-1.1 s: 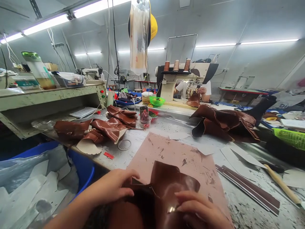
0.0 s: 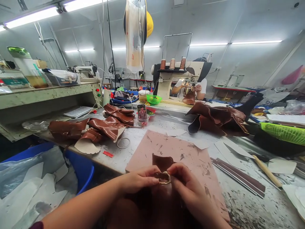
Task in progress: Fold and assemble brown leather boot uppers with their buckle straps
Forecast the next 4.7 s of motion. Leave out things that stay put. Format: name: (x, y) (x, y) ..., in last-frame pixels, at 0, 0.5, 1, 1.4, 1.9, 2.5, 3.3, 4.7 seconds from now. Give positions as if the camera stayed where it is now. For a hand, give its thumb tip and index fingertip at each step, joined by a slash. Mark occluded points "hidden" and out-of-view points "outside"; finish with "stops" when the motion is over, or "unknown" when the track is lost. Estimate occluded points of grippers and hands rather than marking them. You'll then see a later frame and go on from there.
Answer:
brown leather boot upper with buckle straps: (161, 194) (156, 196) (163, 185) (164, 181) (159, 181) (162, 185) (162, 187) (167, 186)
left hand: (161, 180)/(159, 182) (165, 183)/(170, 187) (169, 177)/(172, 174) (167, 173)/(165, 165) (170, 170)/(165, 164) (172, 179)/(172, 174) (160, 179)/(167, 176) (169, 192)/(169, 182)
right hand: (173, 177)/(169, 175) (168, 175)/(160, 174) (187, 166)/(183, 158) (178, 166)/(175, 167) (168, 174)/(169, 180) (173, 177)/(166, 172) (175, 177)/(171, 173) (172, 174)/(172, 173)

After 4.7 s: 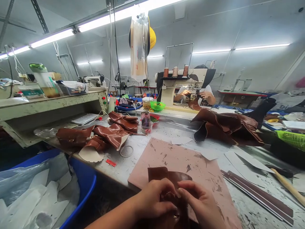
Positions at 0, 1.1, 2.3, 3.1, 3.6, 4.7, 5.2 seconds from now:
brown leather boot upper with buckle straps: (173, 202) (164, 204) (167, 203) (169, 220) (166, 217) (163, 209) (166, 213)
left hand: (175, 210)/(175, 198) (175, 196)/(170, 188) (174, 198)/(168, 187) (171, 210)/(176, 202) (173, 210)/(170, 193) (169, 194)/(165, 196) (170, 205)/(169, 190)

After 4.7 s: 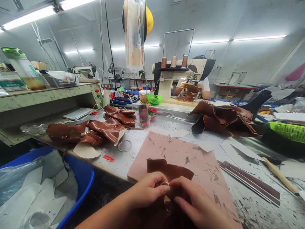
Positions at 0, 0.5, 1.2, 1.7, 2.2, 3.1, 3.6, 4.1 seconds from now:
brown leather boot upper with buckle straps: (164, 204) (167, 207) (165, 210) (166, 211) (167, 208) (166, 203) stops
left hand: (170, 189)/(166, 190) (170, 199)/(169, 184) (169, 186)/(168, 184) (173, 189)/(167, 185) (172, 200)/(171, 183) (170, 186)/(169, 183) (174, 199)/(169, 186) (172, 196)/(173, 189)
right hand: (176, 197)/(169, 192) (172, 185)/(173, 191) (175, 195)/(170, 186) (172, 198)/(170, 188) (182, 191)/(174, 189) (177, 189)/(175, 195) (177, 202)/(174, 196) (180, 197)/(175, 194)

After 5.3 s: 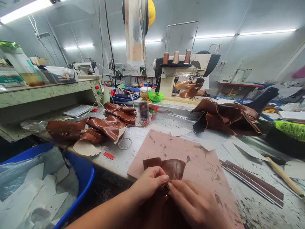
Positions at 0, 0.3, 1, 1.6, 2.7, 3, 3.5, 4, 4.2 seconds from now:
brown leather boot upper with buckle straps: (161, 202) (161, 201) (160, 204) (168, 212) (167, 199) (170, 197) (171, 202) (170, 205) (170, 206)
left hand: (172, 176)/(164, 180) (170, 173)/(163, 178) (170, 186)/(169, 191) (175, 188)/(172, 189) (166, 181)/(165, 178) (174, 178)/(170, 174) (176, 183)/(173, 181) (174, 188)/(174, 185) (174, 194)/(174, 189)
right hand: (177, 192)/(168, 188) (176, 190)/(168, 186) (172, 204)/(167, 205) (180, 190)/(179, 194) (179, 184)/(177, 190) (182, 179)/(176, 180) (181, 191)/(177, 189) (182, 193)/(179, 191) (180, 192)/(181, 196)

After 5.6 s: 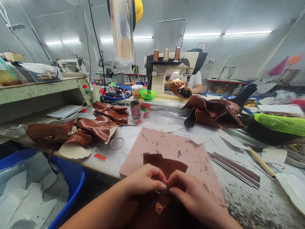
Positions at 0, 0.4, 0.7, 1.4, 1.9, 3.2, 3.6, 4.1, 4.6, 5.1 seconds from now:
brown leather boot upper with buckle straps: (160, 200) (160, 201) (160, 188) (166, 164) (173, 155) (172, 156) (172, 156) (172, 156) (172, 156) (176, 156)
brown reinforcing strip: hidden hidden hidden hidden hidden (203, 175) (193, 179) (182, 180) (142, 164) (150, 169)
left hand: (166, 189)/(166, 188) (167, 190)/(165, 186) (162, 168)/(155, 168) (143, 168)/(148, 159) (162, 167)/(167, 159) (190, 168)/(188, 172) (186, 177)/(182, 183) (163, 167)/(156, 171) (131, 165)/(130, 163) (143, 168)/(150, 165)
right hand: (172, 189)/(170, 190) (168, 183)/(168, 192) (181, 200)/(186, 197) (182, 163)/(178, 165) (181, 164)/(180, 162) (193, 176)/(196, 178) (185, 180)/(189, 186) unknown

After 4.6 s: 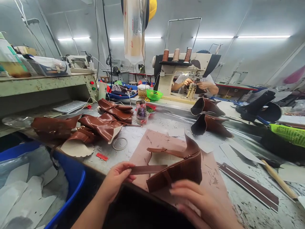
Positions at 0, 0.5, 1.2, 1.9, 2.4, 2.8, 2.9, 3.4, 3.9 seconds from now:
brown leather boot upper with buckle straps: (179, 168) (185, 164) (186, 164) (185, 167) (183, 169) (188, 173) (189, 172) (190, 166) (197, 168)
brown reinforcing strip: (147, 169) (155, 176) (161, 177) (167, 182) (172, 181) (181, 175) (183, 176) (189, 176) (193, 174)
left hand: (135, 169)/(134, 166) (148, 174)/(155, 171) (158, 182)/(158, 174) (162, 195)/(164, 195) (167, 194)/(166, 194) (176, 190)/(173, 187) (176, 190)/(180, 187) (193, 189)/(198, 185) (192, 180)/(195, 181)
right hand: (171, 196)/(162, 183) (162, 180)/(167, 188) (164, 179)/(169, 183) (175, 182)/(180, 186) (180, 178)/(186, 184) (207, 166)/(216, 164) (198, 171)/(201, 168) (194, 176)/(191, 170) (200, 173)/(193, 168)

